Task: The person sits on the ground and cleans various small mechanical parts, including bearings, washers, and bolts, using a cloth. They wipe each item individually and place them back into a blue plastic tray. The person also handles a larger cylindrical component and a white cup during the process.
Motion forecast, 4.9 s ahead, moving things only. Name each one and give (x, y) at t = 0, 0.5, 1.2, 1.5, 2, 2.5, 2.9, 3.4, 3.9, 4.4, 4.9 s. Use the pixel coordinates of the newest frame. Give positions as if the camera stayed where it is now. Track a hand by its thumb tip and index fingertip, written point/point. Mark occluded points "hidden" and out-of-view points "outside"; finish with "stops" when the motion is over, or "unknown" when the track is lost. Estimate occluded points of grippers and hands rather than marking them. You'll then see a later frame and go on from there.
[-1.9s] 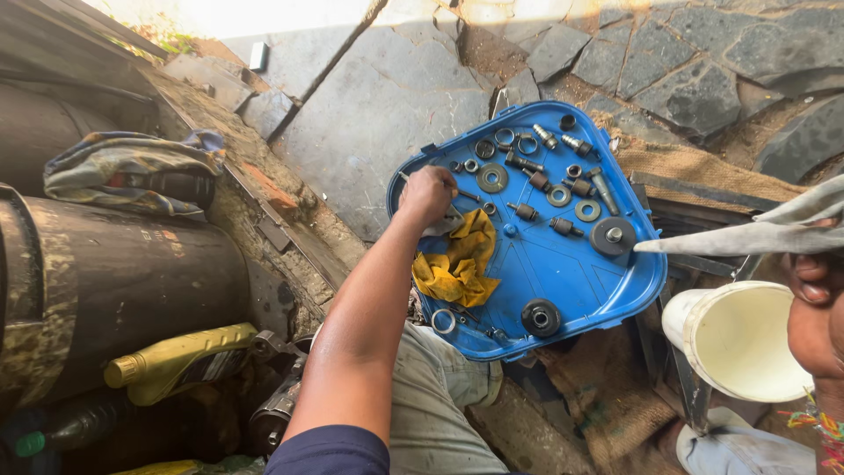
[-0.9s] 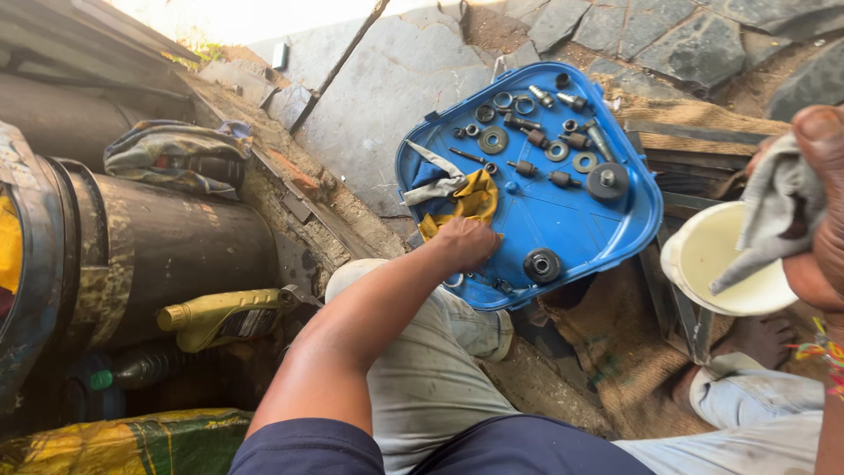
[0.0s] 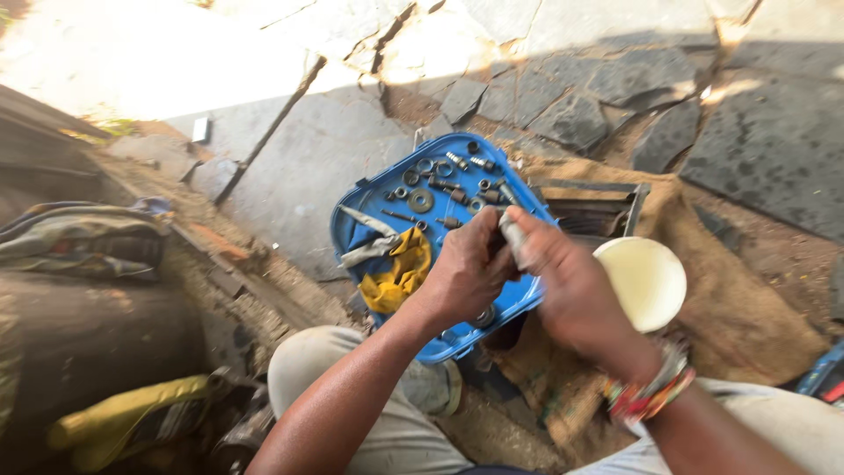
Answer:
grey cloth rag: (517, 237) (513, 218) (532, 258) (556, 216) (520, 226) (507, 228) (482, 191) (494, 210) (471, 221) (253, 153) (256, 147)
small thin bolt: hidden (476, 216) (467, 215) (471, 201) hidden hidden hidden hidden hidden (369, 183) (354, 181)
left hand: (522, 248)/(516, 244) (493, 228)/(491, 221) (491, 227)/(490, 221) (482, 216)/(489, 203) (526, 258)/(519, 237) (524, 252)/(497, 224) (478, 218)/(474, 202) (483, 200)/(487, 215) (463, 188)/(466, 217) (220, 163)/(247, 153) (229, 161)/(253, 146)
right hand: (539, 237)/(518, 211) (507, 216)/(510, 227) (530, 207)/(518, 244) (547, 203)/(550, 173) (528, 204)/(518, 210) (523, 210)/(507, 227) (531, 214)/(528, 243) (482, 226)/(480, 213) (526, 202)/(523, 232) (433, 184)/(435, 177) (411, 182)/(414, 177)

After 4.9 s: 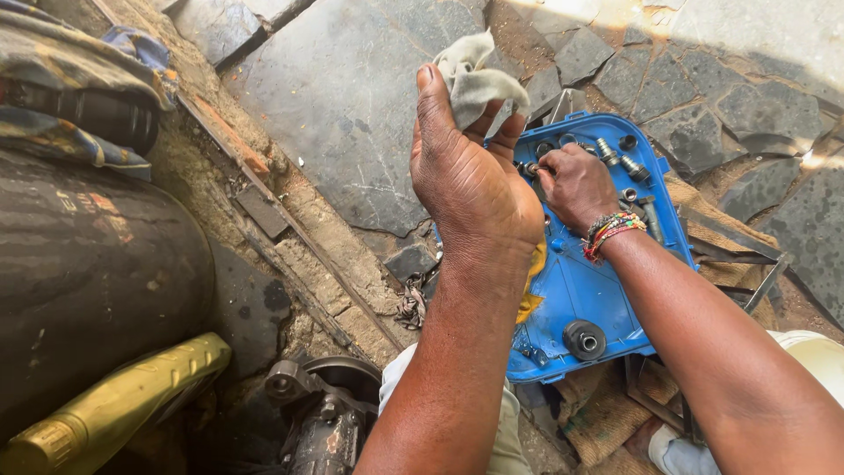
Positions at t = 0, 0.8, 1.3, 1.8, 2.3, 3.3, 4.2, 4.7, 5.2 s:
grey cloth rag: (475, 79) (517, 126) (525, 126) (643, 168) (762, 212) outside (712, 191) (809, 266) (840, 328)
small thin bolt: (530, 169) (544, 186) stops
small thin metal ring: (526, 353) (526, 353) (526, 353) (532, 330) hidden hidden hidden hidden hidden
left hand: (423, 84)/(453, 69) (457, 91)/(498, 78) (486, 86)/(529, 84) unknown
right hand: (540, 173)/(542, 167) (561, 323)/(560, 308) (538, 293)/(542, 275) (524, 332)/(539, 325) (736, 277)/(743, 276) outside (515, 341)/(509, 326) (789, 297)/(761, 284) outside

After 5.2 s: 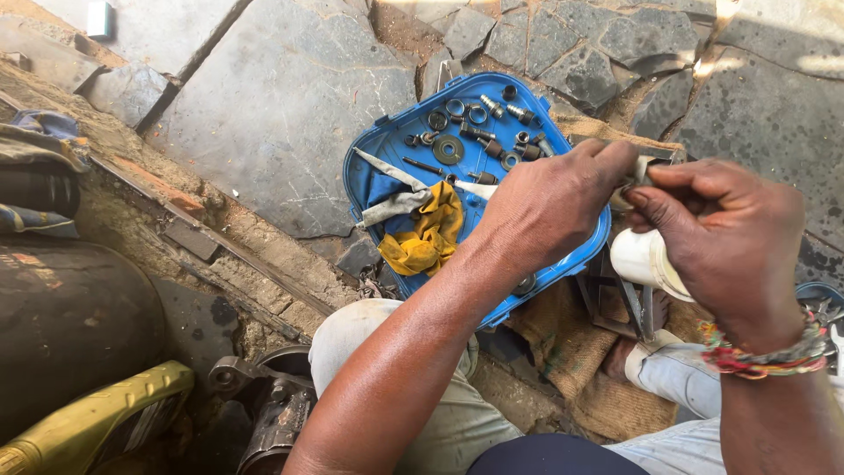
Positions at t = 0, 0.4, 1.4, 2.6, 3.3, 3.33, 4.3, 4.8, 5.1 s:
grey cloth rag: (636, 173) (619, 164) (633, 176) (367, 45) (428, 90) (427, 90) (506, 96) (633, 113) (550, 142)
left hand: (611, 185)/(617, 166) (614, 179)/(623, 163) (655, 206)/(654, 193) (355, 12)/(366, 17) (391, 16)/(403, 32) (389, 15)/(402, 33) (464, 52)/(504, 48) (537, 87)/(586, 117) (520, 100)/(575, 113)
right hand: (641, 191)/(650, 176) (629, 190)/(650, 177) (649, 187)/(652, 160) (480, 162)/(483, 154) (509, 294)/(513, 242) (508, 295)/(513, 242) (523, 159)/(522, 142) (630, 86)/(629, 79) (554, 192)/(540, 149)

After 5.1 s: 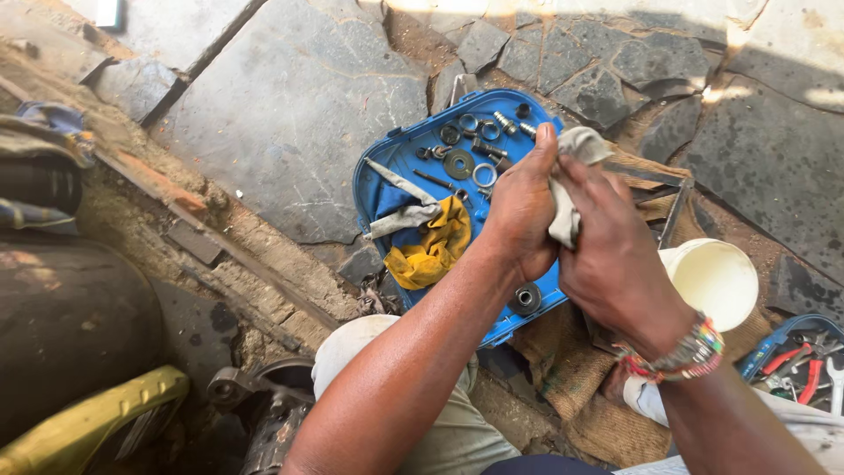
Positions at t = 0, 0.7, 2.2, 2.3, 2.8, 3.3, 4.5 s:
grey cloth rag: (575, 172) (690, 169) (828, 155) (839, 154) (655, 233) (674, 250) (562, 182)
dark metal disc with hollow hub: (525, 298) (525, 298) (525, 298) (525, 298) (535, 253) (537, 159) (543, 182)
black round cap: hidden hidden hidden hidden (558, 260) (646, 237) (554, 287)
left hand: (544, 125)/(599, 140) (608, 200)/(620, 182) (545, 264)/(544, 230) (532, 302)/(541, 265) (549, 280)/(545, 239) (554, 172)/(547, 133) (519, 154)/(543, 150)
right hand: (576, 221)/(565, 179) (638, 186)/(642, 172) (796, 162)/(793, 113) (832, 153)/(806, 123) (644, 234)/(635, 203) (631, 274)/(621, 211) (561, 246)/(551, 220)

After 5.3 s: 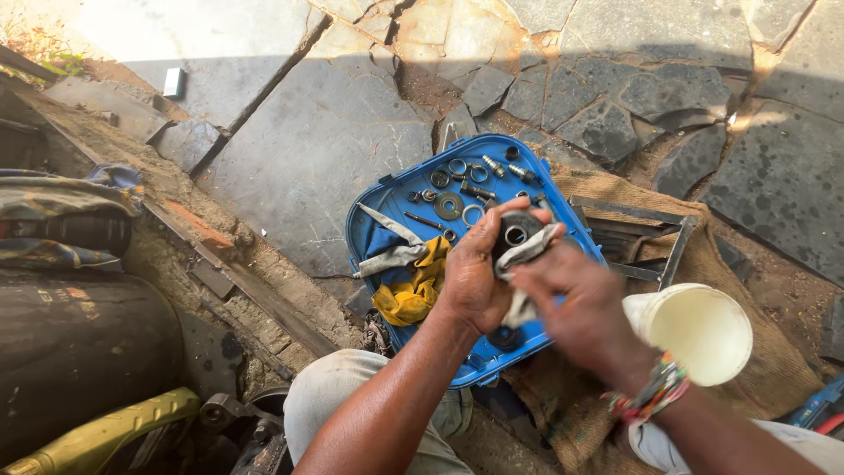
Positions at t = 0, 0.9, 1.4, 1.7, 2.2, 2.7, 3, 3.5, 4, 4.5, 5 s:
grey cloth rag: (527, 257) (544, 257) (551, 261) (560, 251) (556, 311) (542, 262) (574, 295) (563, 248) (588, 247) (562, 214) (602, 242)
dark metal disc with hollow hub: (517, 234) (524, 240) (555, 280) (554, 266) (543, 266) (530, 266) (552, 277) (560, 260) (602, 273) (607, 247) (612, 269)
left hand: (485, 208)/(519, 199) (489, 211)/(535, 207) (541, 241)/(564, 236) (552, 238)/(566, 238) (537, 231)/(550, 218) (500, 215)/(546, 215) (519, 225)/(559, 216) (551, 236)/(553, 222) (584, 264)/(581, 248) (582, 267)/(553, 213) (582, 281)/(600, 258)
right hand: (523, 285)/(518, 273) (523, 297)/(515, 265) (555, 261)/(558, 240) (569, 270)/(569, 254) (562, 266)/(545, 284) (533, 267)/(524, 256) (559, 243)/(537, 279) (571, 234)/(552, 218) (618, 212)/(562, 216) (616, 204)/(570, 195) (625, 201)/(551, 213)

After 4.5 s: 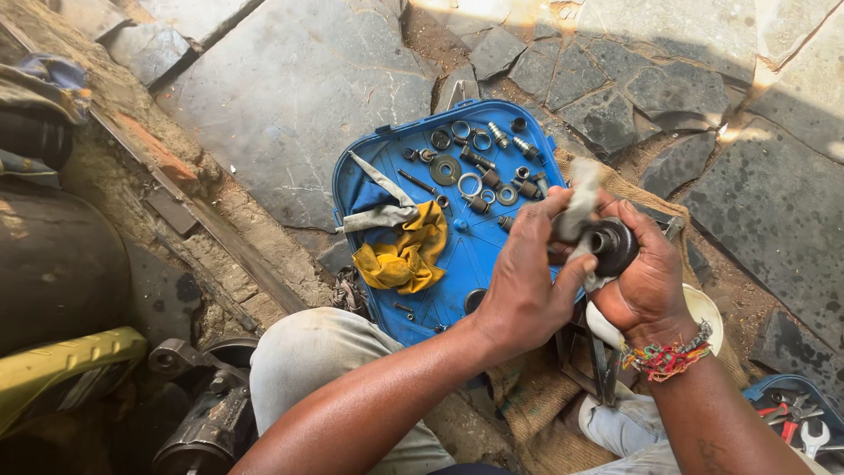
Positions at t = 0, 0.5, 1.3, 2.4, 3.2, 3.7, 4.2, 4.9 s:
grey cloth rag: (580, 205) (610, 240) (577, 232) (594, 199) (652, 234) (623, 247) (600, 228) (601, 247)
dark metal disc with hollow hub: (608, 245) (613, 269) (591, 270) (569, 220) (532, 195) (537, 204) (563, 213) (558, 227)
left hand: (590, 263)/(571, 201) (580, 276)/(606, 256) (583, 265)/(572, 232) (570, 225)/(566, 186) (510, 171)/(551, 174) (512, 176)/(557, 182) (543, 207)/(572, 197) (537, 203)/(563, 193)
right hand: (629, 203)/(578, 186) (644, 202)/(558, 201) (590, 229)/(546, 221) (595, 227)/(600, 201) (701, 207)/(688, 213) (639, 222)/(635, 207) (576, 230)/(584, 201) (613, 224)/(610, 215)

